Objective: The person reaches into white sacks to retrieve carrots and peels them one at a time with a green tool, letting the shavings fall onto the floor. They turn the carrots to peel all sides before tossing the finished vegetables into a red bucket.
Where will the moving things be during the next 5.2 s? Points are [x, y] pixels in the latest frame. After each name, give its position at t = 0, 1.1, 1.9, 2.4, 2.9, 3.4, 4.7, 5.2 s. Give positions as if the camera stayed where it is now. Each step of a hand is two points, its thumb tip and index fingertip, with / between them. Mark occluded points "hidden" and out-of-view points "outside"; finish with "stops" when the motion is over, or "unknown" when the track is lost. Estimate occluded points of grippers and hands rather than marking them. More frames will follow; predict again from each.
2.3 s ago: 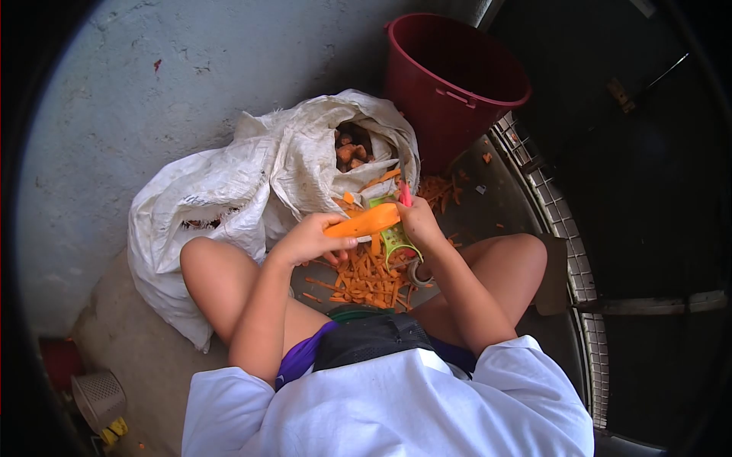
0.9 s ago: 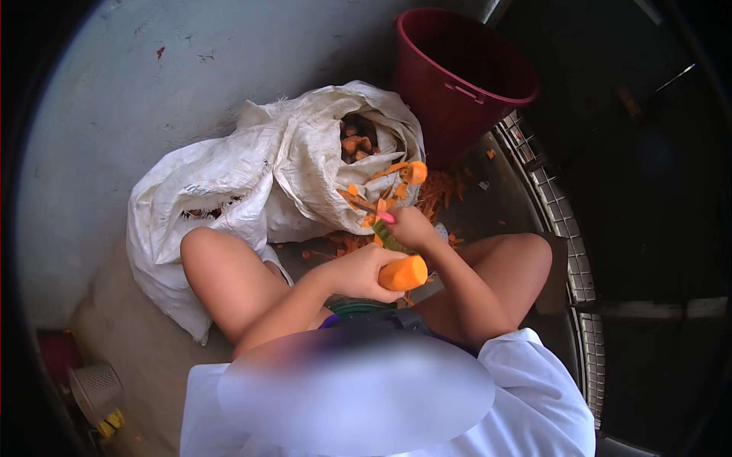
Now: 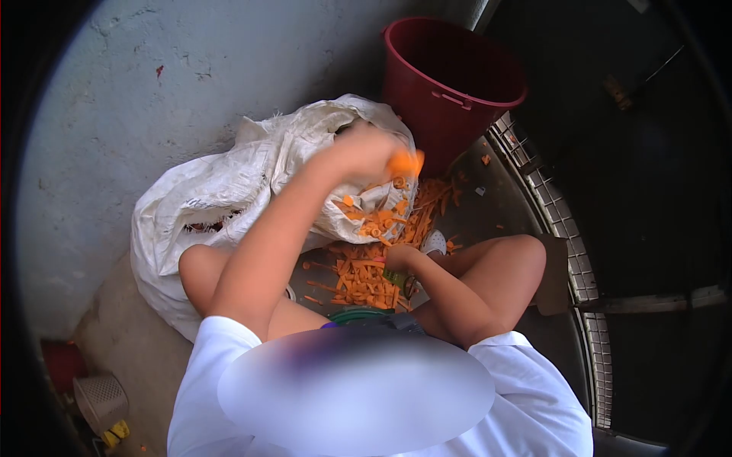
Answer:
orange carrot: hidden hidden hidden hidden hidden [185, 200] [370, 247] [370, 245]
green peeler: [396, 278] [398, 278] [399, 279] [403, 281] [404, 281] [392, 261] [375, 227] [403, 198]
pink-handled knife: [377, 264] [381, 253] [383, 257] [386, 259] [390, 260] [390, 233] [401, 203] [435, 185]
left hand: [385, 179]/[401, 155] [167, 199]/[161, 176] [202, 276]/[186, 247] [213, 244]/[210, 237] [221, 239]/[210, 235] [171, 208]/[192, 191] [364, 226]/[381, 229] [365, 223]/[386, 232]
right hand: [389, 266]/[395, 266] [388, 262]/[391, 260] [389, 266]/[391, 263] [391, 267]/[397, 265] [393, 267]/[400, 264] [387, 243]/[392, 242] [390, 198]/[388, 209] [421, 180]/[416, 189]

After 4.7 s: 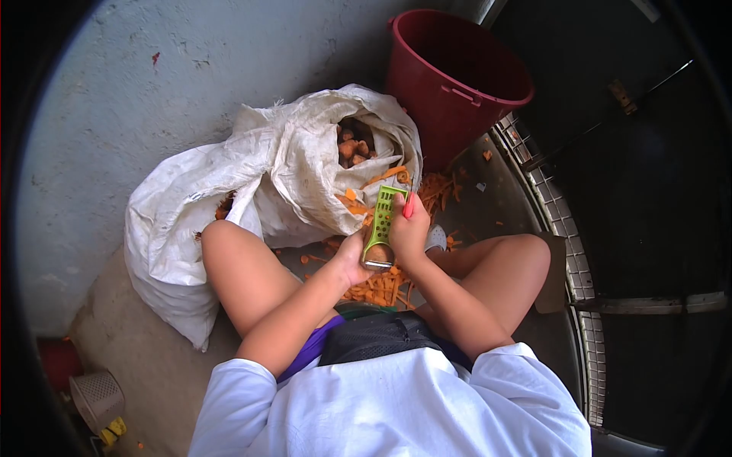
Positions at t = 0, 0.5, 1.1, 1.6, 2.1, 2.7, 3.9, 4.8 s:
orange carrot: [376, 244] [376, 243] [377, 246] [384, 268] [374, 242] [370, 246] [371, 245] [373, 254]
green peeler: [382, 225] [411, 195] [428, 188] [427, 189] [378, 219] [374, 222] [380, 217] [407, 192]
pink-handled knife: [409, 201] [445, 183] [459, 177] [454, 180] [406, 196] [402, 200] [412, 200] [438, 180]
left hand: [370, 223]/[387, 227] [372, 220]/[393, 230] [372, 220]/[392, 234] [380, 233]/[397, 252] [366, 215]/[387, 225] [363, 217]/[382, 220] [361, 215]/[384, 221] [373, 225]/[391, 246]
right hand: [399, 195]/[396, 206] [431, 177]/[425, 186] [448, 172]/[441, 182] [448, 177]/[443, 185] [395, 193]/[395, 203] [390, 195]/[390, 206] [398, 192]/[399, 200] [427, 176]/[424, 183]

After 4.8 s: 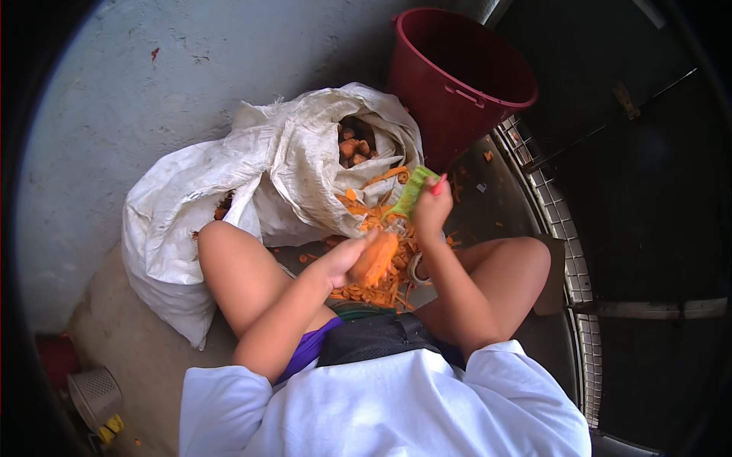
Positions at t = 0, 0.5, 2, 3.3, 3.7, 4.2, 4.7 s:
orange carrot: [374, 257] [370, 250] [370, 253] [369, 246] [363, 227] [356, 225] [368, 231]
green peeler: [409, 194] [375, 225] [422, 194] [437, 192] [400, 240] [390, 253] [396, 258]
pink-handled knife: [440, 183] [402, 203] [455, 184] [469, 183] [404, 213] [385, 228] [392, 232]
left hand: [375, 228]/[392, 249] [362, 217]/[384, 227] [370, 225]/[388, 242] [381, 238]/[384, 242] [374, 242]/[365, 213] [363, 237]/[357, 215] [366, 243]/[362, 218]
right hand: [430, 178]/[426, 185] [391, 199]/[393, 208] [442, 178]/[437, 185] [459, 176]/[452, 181] [404, 222]/[406, 217] [392, 237]/[394, 232] [392, 235]/[394, 232]

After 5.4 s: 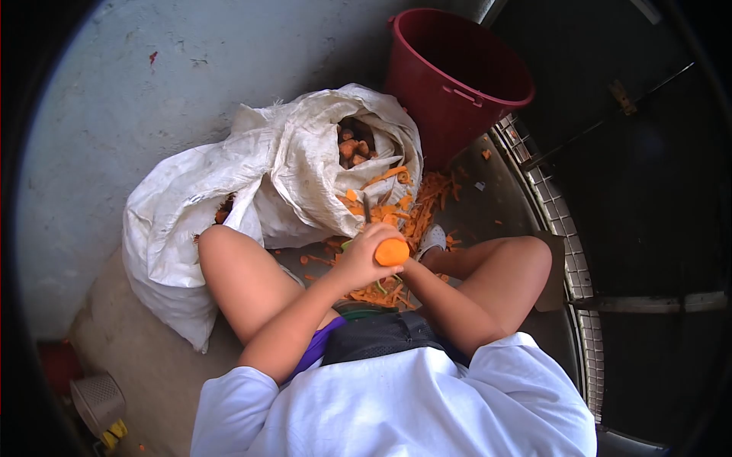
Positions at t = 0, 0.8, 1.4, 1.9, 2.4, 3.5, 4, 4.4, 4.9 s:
orange carrot: [390, 251] [354, 222] [359, 224] [389, 261] [345, 287] hidden hidden hidden hidden
green peeler: [391, 255] [382, 252] [385, 253] [391, 268] [396, 279] [399, 280] stops
pink-handled knife: [367, 213] [377, 229] [383, 226] [382, 246] [382, 259] stops
left hand: [401, 268]/[401, 241] [363, 240]/[357, 219] [364, 240]/[358, 220] [395, 286]/[399, 259] [328, 288]/[330, 272] [189, 249]/[181, 216] [196, 276]/[177, 243] [190, 244]/[182, 240] [205, 234]/[196, 227]
right hand: [366, 245]/[363, 238] [386, 237]/[384, 229] [386, 235]/[385, 228] [387, 252]/[388, 250] [389, 267]/[397, 267] stops

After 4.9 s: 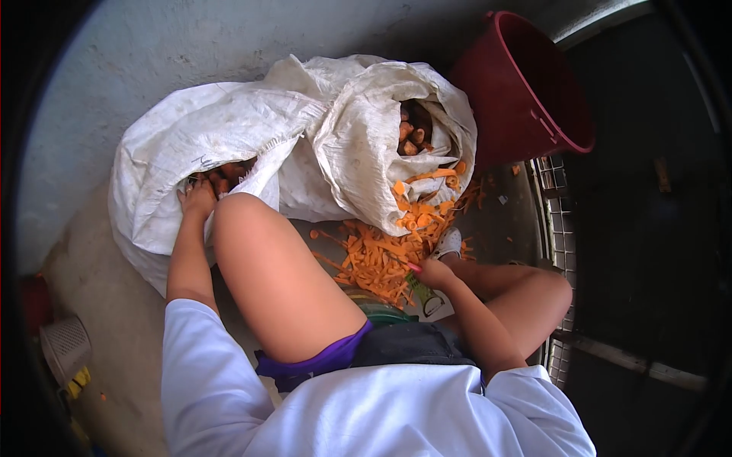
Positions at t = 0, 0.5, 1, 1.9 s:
orange carrot: hidden hidden [213, 190] [412, 238]
green peeler: [423, 292] [422, 291] [421, 289] [470, 237]
pink-handled knife: [411, 266] [409, 265] [410, 261] [499, 224]
left hand: [213, 193]/[203, 180] [214, 185]/[203, 169] [216, 200]/[212, 182] [402, 212]/[421, 223]
right hand: [415, 272]/[420, 272] [413, 273]/[418, 273] [413, 270]/[419, 269] [484, 218]/[476, 220]

